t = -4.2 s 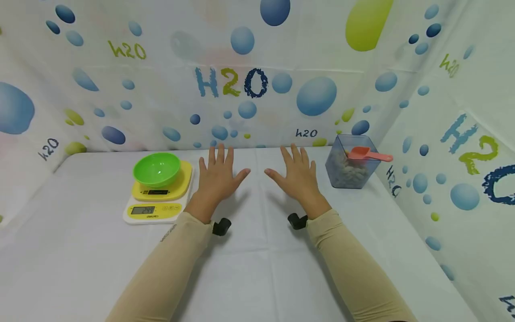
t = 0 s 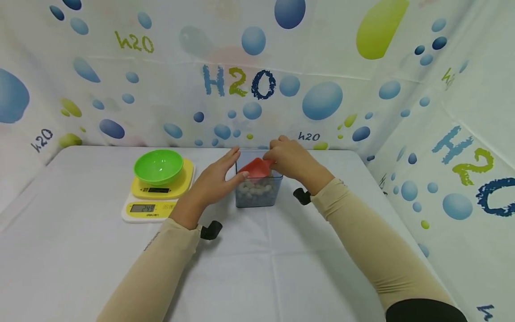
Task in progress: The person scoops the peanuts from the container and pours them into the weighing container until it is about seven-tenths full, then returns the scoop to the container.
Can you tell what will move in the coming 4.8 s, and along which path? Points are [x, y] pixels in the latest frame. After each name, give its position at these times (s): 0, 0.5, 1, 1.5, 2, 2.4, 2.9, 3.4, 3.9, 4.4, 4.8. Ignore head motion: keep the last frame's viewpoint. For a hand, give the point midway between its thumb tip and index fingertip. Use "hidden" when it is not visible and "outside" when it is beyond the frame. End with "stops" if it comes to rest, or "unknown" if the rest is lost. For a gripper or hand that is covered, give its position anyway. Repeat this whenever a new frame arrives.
right hand: [260, 166] [270, 160] [267, 162] [263, 164] [265, 166] [268, 166] [266, 169] stops

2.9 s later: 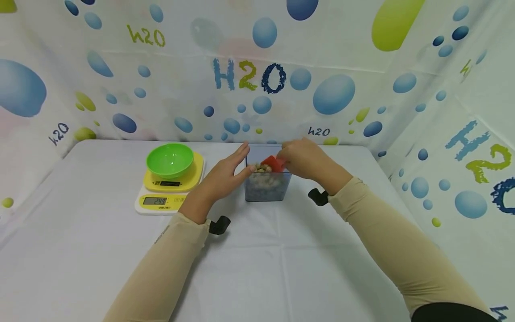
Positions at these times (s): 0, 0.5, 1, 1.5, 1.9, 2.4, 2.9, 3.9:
right hand: [276, 164] [270, 167] [269, 166] [269, 164] [272, 164] [277, 162] [284, 158] [285, 159]

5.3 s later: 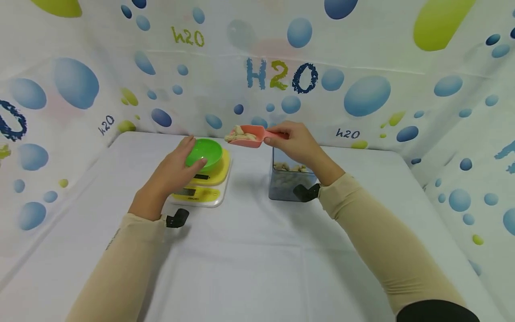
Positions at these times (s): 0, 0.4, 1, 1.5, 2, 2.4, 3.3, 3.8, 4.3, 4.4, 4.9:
pink plastic scoop: [253, 135] [231, 136] [221, 143] [220, 145] [222, 145] [224, 143] [269, 136] [305, 142] [310, 148] [309, 150] [299, 159]
scoopful of peanuts: [241, 135] [221, 135] [214, 144] [214, 149] [205, 160] stops
left hand: [195, 149] [181, 151] [182, 153] [182, 153] [183, 154] [182, 154] [207, 144] [246, 146] [270, 153] [272, 153] [274, 154]
right hand: [258, 137] [235, 137] [223, 144] [220, 147] [223, 145] [225, 143] [272, 138] [309, 144] [314, 151] [312, 152] [301, 157]

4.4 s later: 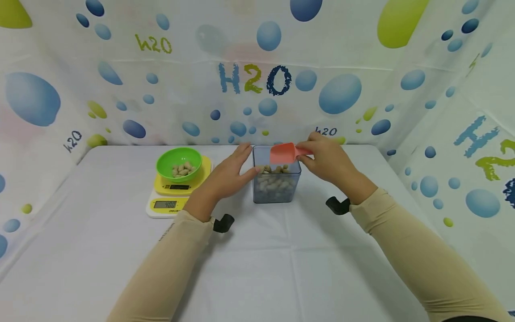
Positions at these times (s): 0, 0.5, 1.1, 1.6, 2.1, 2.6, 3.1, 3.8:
pink plastic scoop: [287, 152] [278, 162] [273, 165] [275, 160] stops
right hand: [290, 154] [280, 159] [274, 162] [275, 157] [276, 159] stops

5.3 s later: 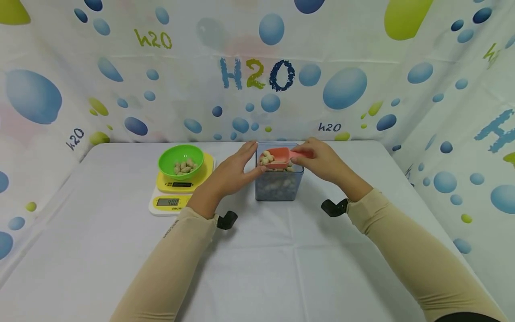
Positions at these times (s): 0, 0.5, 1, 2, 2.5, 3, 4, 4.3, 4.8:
pink plastic scoop: [282, 157] [285, 156] [284, 153] [244, 141] [207, 142] [199, 145] [195, 155] [200, 152] [208, 147]
scoopful of peanuts: [267, 157] [270, 156] [270, 152] [231, 139] [195, 141] [186, 145] [186, 165] stops
right hand: [285, 156] [288, 155] [289, 152] [249, 141] [213, 143] [199, 145] [196, 152] [201, 148] [209, 146]

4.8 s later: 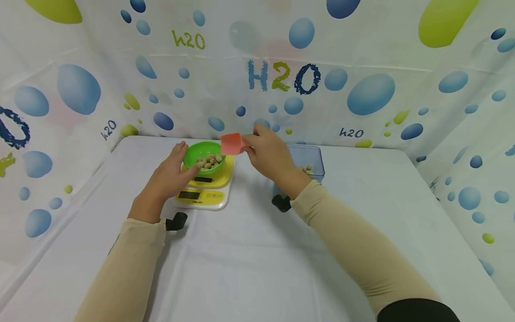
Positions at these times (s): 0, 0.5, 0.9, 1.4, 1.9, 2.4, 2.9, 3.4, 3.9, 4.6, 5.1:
pink plastic scoop: [234, 144] [284, 141] [315, 148] [315, 160] [305, 165] [304, 160] [302, 163] [304, 167] [304, 168] [301, 161] [300, 157]
left hand: [188, 154] [234, 146] [267, 151] [278, 156] stops
right hand: [235, 143] [289, 142] [320, 149] [317, 154] [310, 166] [306, 157] [303, 162] [308, 164] [307, 166] [302, 161] [302, 157]

